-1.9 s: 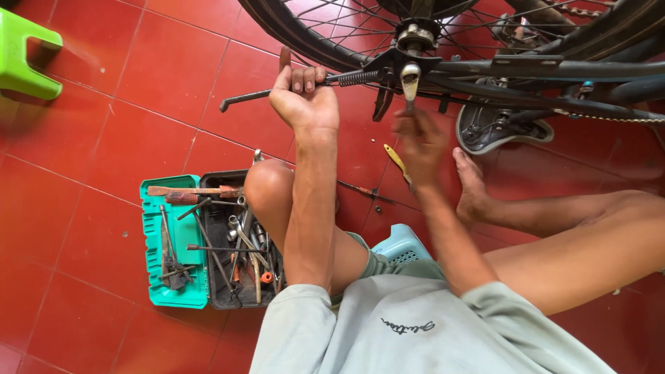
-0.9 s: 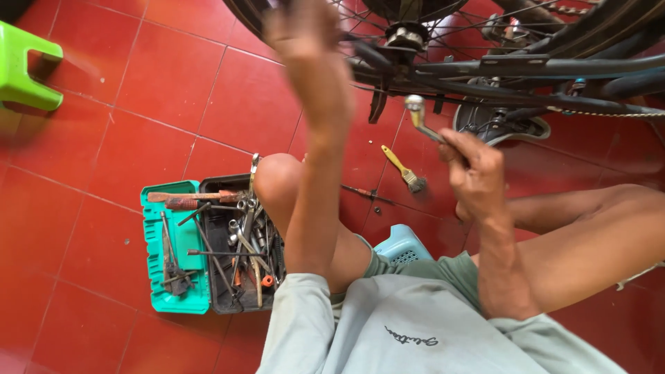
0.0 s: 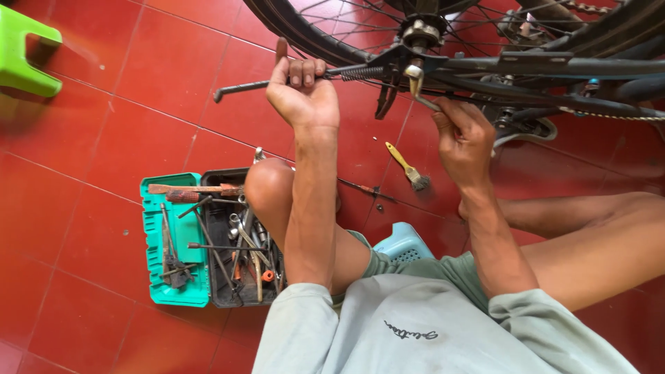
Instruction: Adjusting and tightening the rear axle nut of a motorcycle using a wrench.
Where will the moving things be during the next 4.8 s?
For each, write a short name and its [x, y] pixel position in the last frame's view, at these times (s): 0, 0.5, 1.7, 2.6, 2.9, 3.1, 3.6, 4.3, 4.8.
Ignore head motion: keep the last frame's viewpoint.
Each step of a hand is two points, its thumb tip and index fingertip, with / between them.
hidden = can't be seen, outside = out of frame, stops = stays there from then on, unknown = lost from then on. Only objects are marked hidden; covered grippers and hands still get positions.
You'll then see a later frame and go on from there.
silver offset ring wrench: [452, 117] [460, 120] [361, 86] [490, 143] [489, 133] [482, 126] [472, 116] [393, 149] [476, 135]
black kickstand with spring: [314, 76] [317, 80] [312, 75] outside [308, 60] [309, 70] [311, 74] [306, 13] [324, 23]
left hand: [291, 61]/[284, 40] [290, 61]/[284, 42] [284, 59]/[280, 45] outside [285, 34]/[261, 2] [284, 54]/[269, 26] [290, 60]/[278, 40] outside outside/[306, 28]
right hand: [439, 111]/[439, 102] [449, 118]/[448, 103] [347, 84]/[339, 90] [460, 123]/[457, 114] [458, 117]/[452, 111] [458, 109]/[448, 108] [455, 111]/[450, 97] [386, 160]/[385, 153] [445, 118]/[445, 112]

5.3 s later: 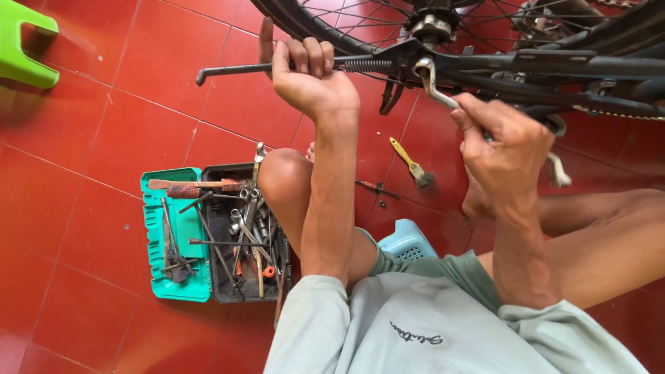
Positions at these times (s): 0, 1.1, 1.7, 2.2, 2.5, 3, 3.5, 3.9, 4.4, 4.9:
silver offset ring wrench: [488, 125] [438, 152] [467, 130] [446, 115] [476, 117] [363, 90] [424, 156] [458, 126] [482, 118] [379, 94]
black kickstand with spring: [310, 65] hidden [311, 63] [315, 71] [318, 74] [317, 70] [490, 14] [306, 58] [310, 65] [310, 63]
right hand: [459, 107]/[454, 101] [438, 159]/[433, 143] [448, 117]/[448, 109] [439, 109]/[439, 97] [459, 108]/[455, 98] [358, 90]/[351, 87] [426, 163]/[418, 155] [441, 118]/[435, 114] [455, 110]/[455, 94] [372, 90]/[361, 94]

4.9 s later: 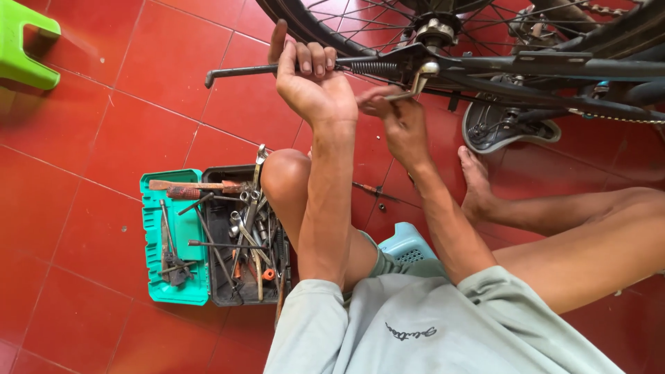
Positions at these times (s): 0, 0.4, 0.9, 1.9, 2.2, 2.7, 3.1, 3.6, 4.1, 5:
silver offset ring wrench: [382, 98] [382, 121] [464, 151] [487, 119] [468, 120] [370, 95] [361, 144] [482, 148] [460, 127] [372, 90]
black kickstand with spring: [315, 66] [311, 53] [449, 21] [316, 75] [315, 75] [317, 75] [315, 61] [541, 17] [313, 67] [309, 66]
left hand: [293, 43]/[284, 24] [286, 23]/outside outside/[485, 25] [292, 57]/[280, 35] [294, 55]/[280, 33] [291, 50]/[293, 76] [285, 30]/[287, 61] [540, 26]/outside [283, 35]/[286, 62] [284, 45]/[277, 27]
right hand: [375, 94]/[364, 98] [374, 128]/[366, 124] [445, 145]/[447, 132] [468, 116]/[454, 99] [452, 114]/[451, 100] [364, 89]/[357, 91] [362, 150]/[363, 156] [455, 142]/[453, 146] [435, 115]/[429, 104] [351, 86]/[341, 88]

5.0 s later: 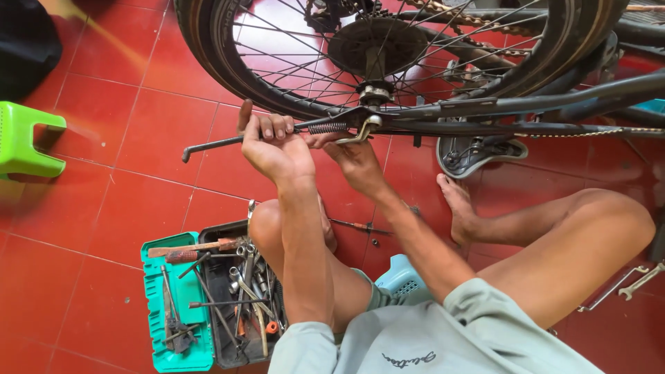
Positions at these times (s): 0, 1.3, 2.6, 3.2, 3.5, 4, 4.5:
silver offset ring wrench: [335, 142] [422, 163] [326, 159] [439, 164] [436, 164] [454, 157] [436, 150]
right hand: [316, 142]/[307, 145] [400, 156]/[398, 150] [325, 163]/[324, 163] [421, 162]/[436, 172] [412, 163]/[432, 170] [415, 144]/[424, 158] [412, 143]/[421, 154]

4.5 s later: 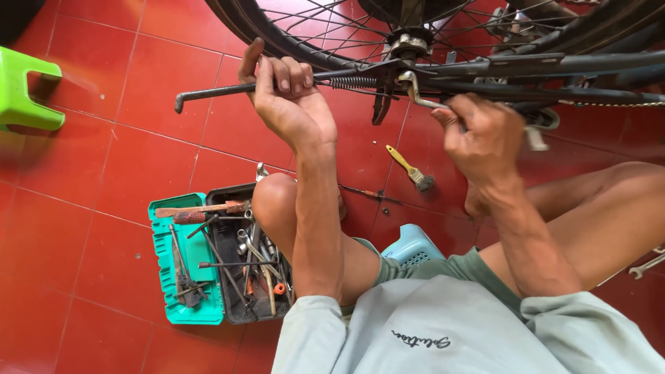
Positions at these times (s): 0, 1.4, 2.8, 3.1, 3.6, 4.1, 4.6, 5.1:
silver offset ring wrench: [470, 114] [383, 109] [411, 146] [465, 140] [471, 133] [463, 113] [406, 113] [419, 113]
left hand: [266, 60]/[261, 46] [271, 52]/[267, 40] [271, 57]/[267, 44] [271, 55]/[267, 40] [271, 57]/[267, 43] [270, 55]/[264, 42] [283, 46]/[281, 23] [266, 57]/[265, 40]
right hand: [442, 105]/[452, 118] [366, 107]/[360, 118] [414, 157]/[404, 139] [449, 137]/[442, 128] [450, 124]/[452, 127] [444, 112]/[459, 121] [395, 107]/[403, 135] [402, 109]/[425, 130]

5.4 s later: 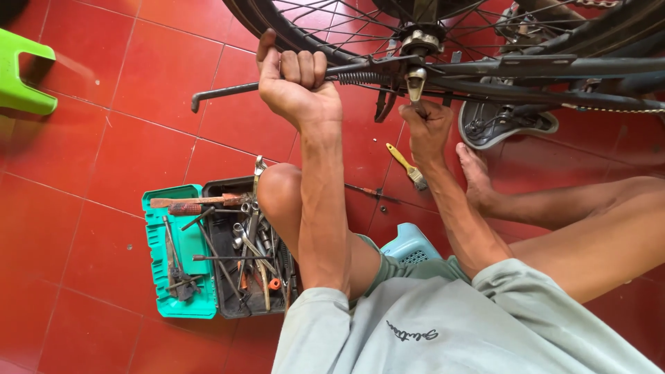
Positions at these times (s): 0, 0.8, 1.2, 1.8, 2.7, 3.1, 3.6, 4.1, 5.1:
silver offset ring wrench: [421, 110] [435, 109] [430, 110] [402, 106] [380, 107] [371, 107] [380, 110] [406, 106] [369, 110]
black kickstand with spring: [306, 78] [312, 79] [315, 80] [304, 60] [322, 35] [367, 17] [342, 24] [300, 56] [322, 28]
left hand: [280, 52]/[273, 34] [320, 66]/[300, 59] [366, 49]/[356, 53] [418, 57]/[372, 57] [413, 45]/[394, 23] [446, 61]/[427, 12] [442, 52]/[415, 13] [373, 51]/[364, 40] [397, 28]/[408, 18]
right hand: [402, 107]/[425, 128] [423, 106]/[444, 123] [418, 106]/[442, 123] [386, 106]/[399, 128] [362, 103]/[381, 122] [373, 107]/[391, 126] [377, 109]/[395, 126] [386, 98]/[401, 130] [372, 106]/[383, 121]

